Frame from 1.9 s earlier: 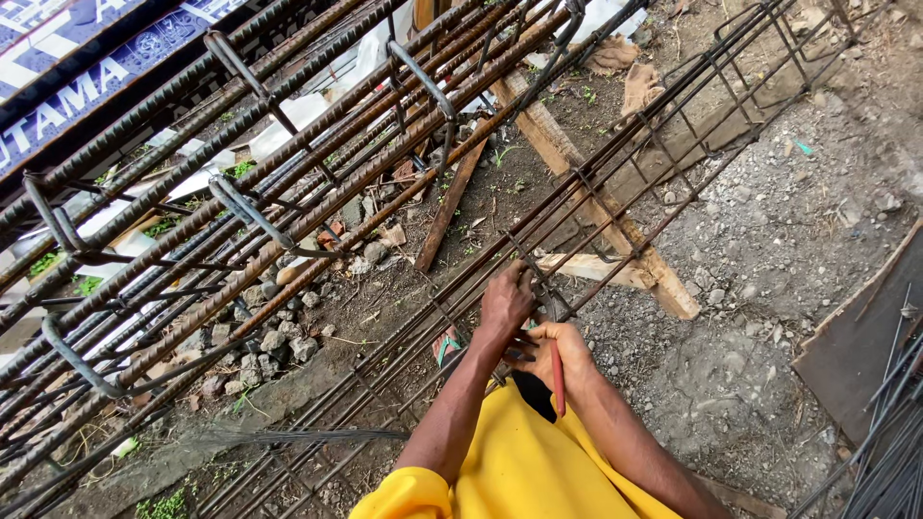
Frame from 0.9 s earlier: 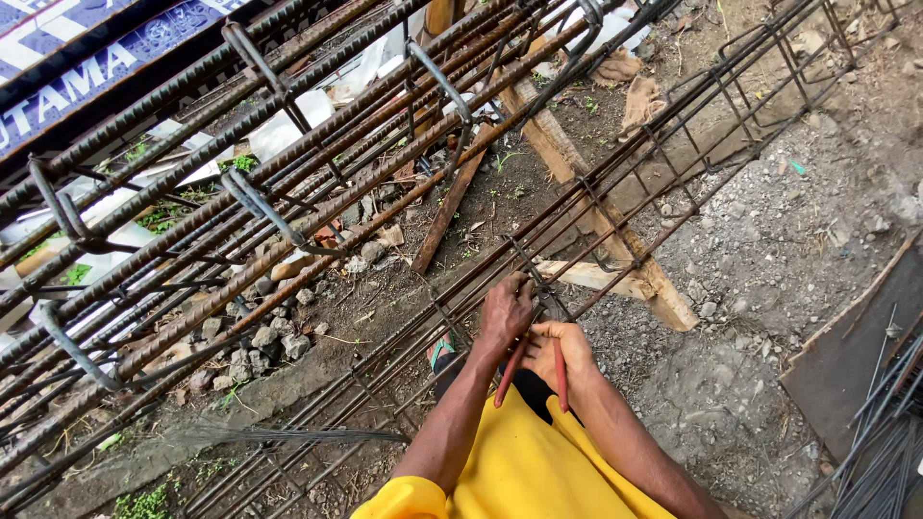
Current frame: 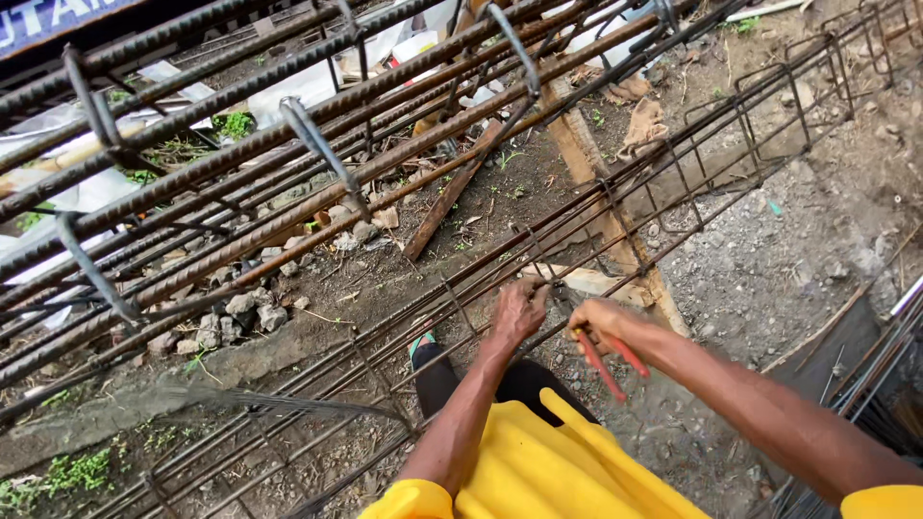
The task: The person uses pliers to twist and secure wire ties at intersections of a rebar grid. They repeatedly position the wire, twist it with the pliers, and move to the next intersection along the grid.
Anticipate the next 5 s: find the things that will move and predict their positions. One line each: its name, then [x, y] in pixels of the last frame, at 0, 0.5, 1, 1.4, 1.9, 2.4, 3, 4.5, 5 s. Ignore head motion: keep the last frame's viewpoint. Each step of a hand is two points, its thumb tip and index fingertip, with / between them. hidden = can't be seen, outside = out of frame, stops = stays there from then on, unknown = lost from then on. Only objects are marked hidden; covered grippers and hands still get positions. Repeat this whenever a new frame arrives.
red-handled pliers: [598, 343] [592, 299] [630, 292] [629, 267] [642, 270] [631, 255] [623, 280] [652, 296] [647, 287]
left hand: [545, 288]/[546, 284] [577, 338]/[561, 297] [594, 311]/[596, 289] [607, 263]/[618, 260] [677, 231]/[645, 220] [608, 322]/[561, 246] [600, 291]/[598, 272] [645, 305]/[649, 288] [649, 303]/[638, 296]
right hand: [571, 324]/[572, 332] [584, 325]/[600, 309] [615, 300]/[617, 300] [623, 288]/[621, 287] [617, 281]/[620, 295] [604, 271]/[607, 276] [644, 305]/[645, 283] [686, 325]/[687, 312] [654, 317]/[678, 315]

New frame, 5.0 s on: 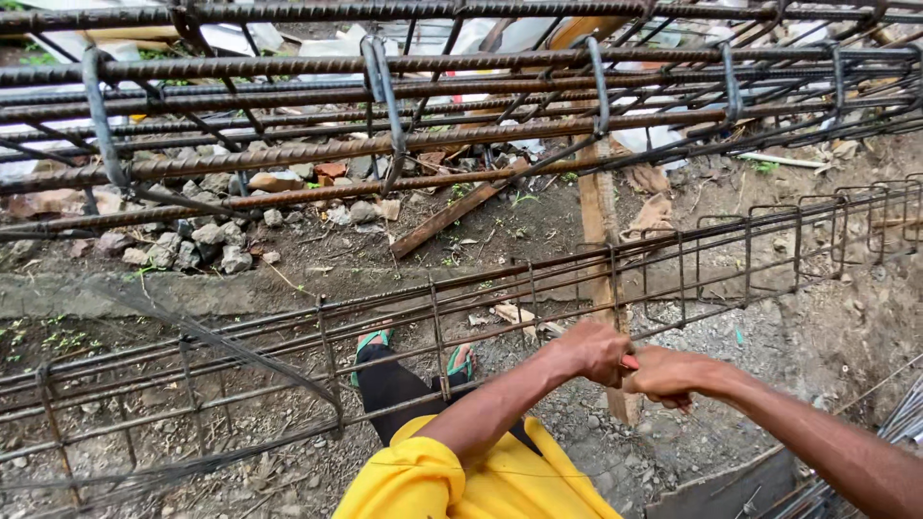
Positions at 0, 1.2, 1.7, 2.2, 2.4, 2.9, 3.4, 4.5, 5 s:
red-handled pliers: [627, 363] [619, 410] [619, 441] [633, 454] [622, 441] [624, 449] [696, 424] [761, 377] outside
left hand: [619, 380]/[611, 370] [631, 413]/[604, 407] [642, 450]/[622, 448] [644, 468]/[660, 460] [684, 486]/[685, 479] [616, 448]/[627, 451] [602, 373]/[604, 380] [639, 339]/[643, 341] [710, 355]/[711, 348]
right hand: [624, 395]/[648, 401] [618, 427]/[631, 438] [623, 460]/[609, 434] [644, 470]/[609, 437] [620, 457]/[625, 451] [635, 464]/[622, 440] [718, 466]/[728, 435] [751, 417]/[709, 394] outside

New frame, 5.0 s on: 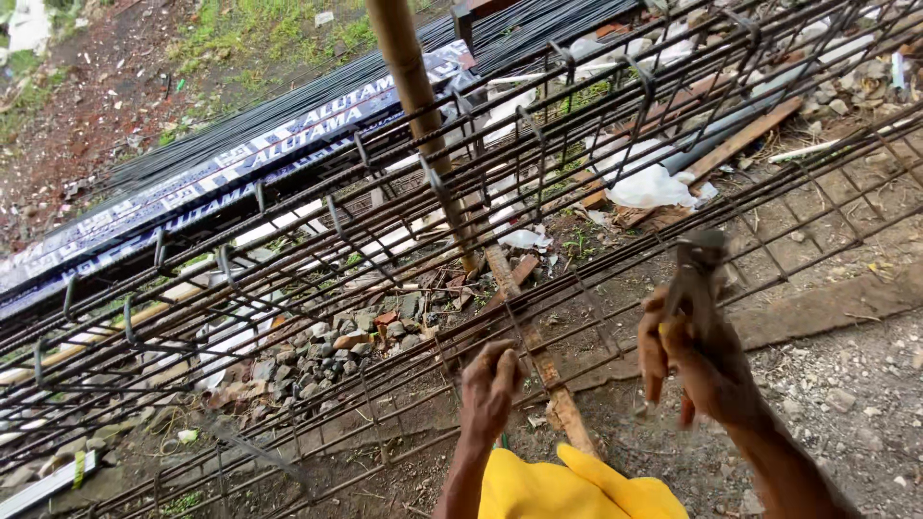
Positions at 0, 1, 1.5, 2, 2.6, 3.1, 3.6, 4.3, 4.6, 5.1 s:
red-handled pliers: [684, 310] [637, 397] [648, 402] [631, 408] [616, 402] [630, 407] [639, 396] [628, 350] [623, 338] [644, 334]
thin piece of tie wire: hidden hidden [598, 402] [590, 414] [585, 386] [605, 389] [616, 375] [693, 456] [689, 459] [685, 449]
left hand: [509, 356]/[519, 351] [555, 388]/[545, 390] [574, 373]/[571, 354] [549, 362]/[565, 358] [550, 375]/[555, 349] [564, 371]/[583, 365] [614, 371]/[608, 357] [617, 372]/[619, 366] [619, 375]/[622, 373] [599, 375]/[607, 373]
right hand: [668, 333]/[642, 310] [627, 411]/[614, 406] [616, 402]/[605, 404] [612, 426]/[603, 433] [598, 405]/[590, 409] [614, 409]/[599, 408] [620, 402]/[603, 375] [626, 365]/[611, 363] [608, 354]/[602, 357] [625, 343]/[620, 361]

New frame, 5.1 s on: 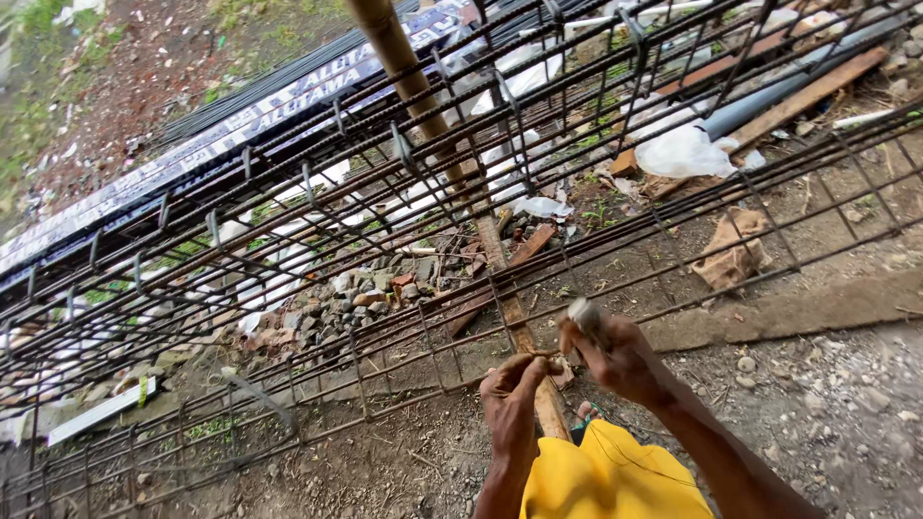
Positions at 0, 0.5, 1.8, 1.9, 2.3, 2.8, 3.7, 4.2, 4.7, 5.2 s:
red-handled pliers: [593, 326] [590, 382] [580, 389] [591, 384] [578, 399] [591, 407] [625, 376] [639, 339] [633, 327] [663, 332]
bent bundle of tie wires: [277, 411] [277, 411] [277, 411] [277, 411] [276, 425] [318, 387] [392, 357] [403, 359] stops
thin piece of tie wire: [613, 444] [546, 372] hidden hidden hidden hidden hidden hidden hidden hidden
left hand: [540, 363]/[550, 362] [517, 356]/[526, 346] [386, 384]/[408, 385] [320, 408]/[328, 405] [317, 428]/[306, 435] [330, 394]/[339, 417] [458, 374]/[453, 364] [498, 340]/[497, 333] [495, 336]/[496, 330] [564, 334]/[567, 324]
right hand: [571, 334]/[565, 350] [554, 387]/[560, 396] [557, 401]/[557, 395] [567, 396]/[570, 396] [551, 399]/[555, 408] [564, 379]/[567, 386] [604, 370]/[606, 369] [634, 293]/[628, 306] [633, 284]/[629, 294] [643, 295]/[638, 317]

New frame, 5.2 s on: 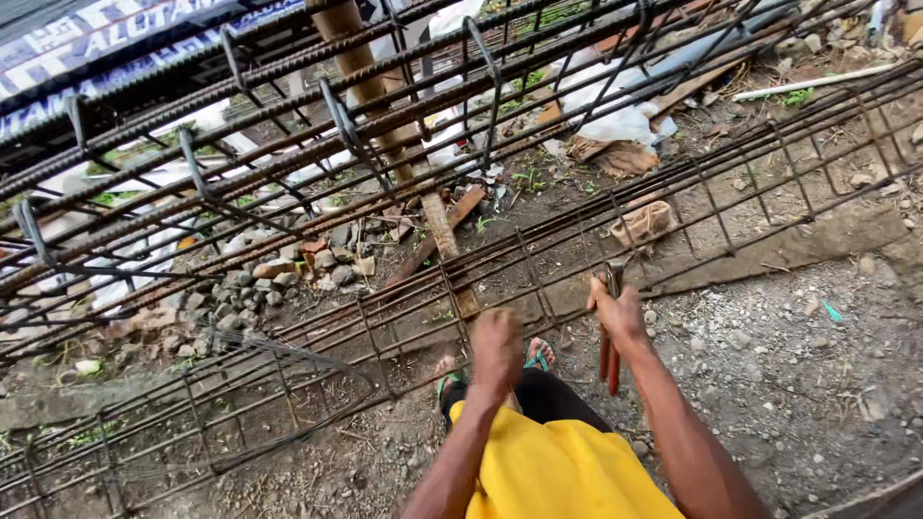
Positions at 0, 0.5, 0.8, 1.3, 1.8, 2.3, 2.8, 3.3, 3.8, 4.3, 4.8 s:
red-handled pliers: [611, 320] [642, 375] [648, 362] [693, 314] [671, 274] [665, 282] [667, 274] [663, 276] [665, 280] [671, 272] [673, 275]
left hand: [514, 323]/[516, 311] [532, 296]/[541, 307] [530, 297]/[527, 303] [521, 296]/[523, 303] [530, 299]/[528, 297] [524, 302]/[524, 308] [513, 319]/[513, 302] [616, 294]/[616, 289] [595, 260]/[613, 195] [597, 261]/[612, 200] [598, 262]/[617, 206]
right hand: [594, 283]/[588, 305] [615, 353]/[614, 364] [627, 359]/[620, 348] [678, 275]/[671, 291] [665, 232]/[663, 244] [659, 237]/[659, 249] [663, 227]/[663, 241] [657, 231]/[656, 243] [658, 232]/[657, 245] [662, 228]/[662, 240] [662, 230]/[664, 241]

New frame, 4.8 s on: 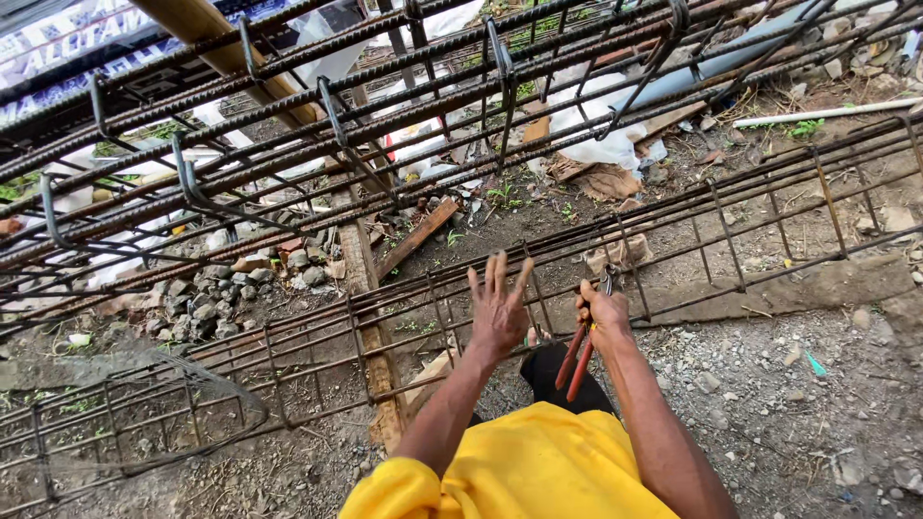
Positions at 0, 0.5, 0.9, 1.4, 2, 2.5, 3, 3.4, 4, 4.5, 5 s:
red-handled pliers: [588, 332] [588, 328] [587, 333] [593, 325] [597, 321] [603, 338] [664, 384] [637, 371] [634, 377] [633, 358] [580, 313]
left hand: [508, 311]/[528, 257] [520, 304]/[529, 284] [508, 303]/[533, 240] [519, 308]/[534, 242] [518, 303]/[533, 239] [518, 309]/[533, 242] [518, 316]/[520, 308] [587, 335]/[573, 338] [548, 317]/[559, 331] [515, 309]/[511, 302] [535, 291]/[543, 295]
right hand: [583, 282]/[585, 294] [586, 280]/[583, 295] [585, 281]/[583, 296] [583, 277]/[584, 290] [586, 275]/[587, 287] [600, 283]/[599, 296] [632, 381]/[620, 357] [615, 373]/[610, 373] [602, 371]/[610, 383] [608, 348]/[615, 344] [562, 314]/[565, 313]

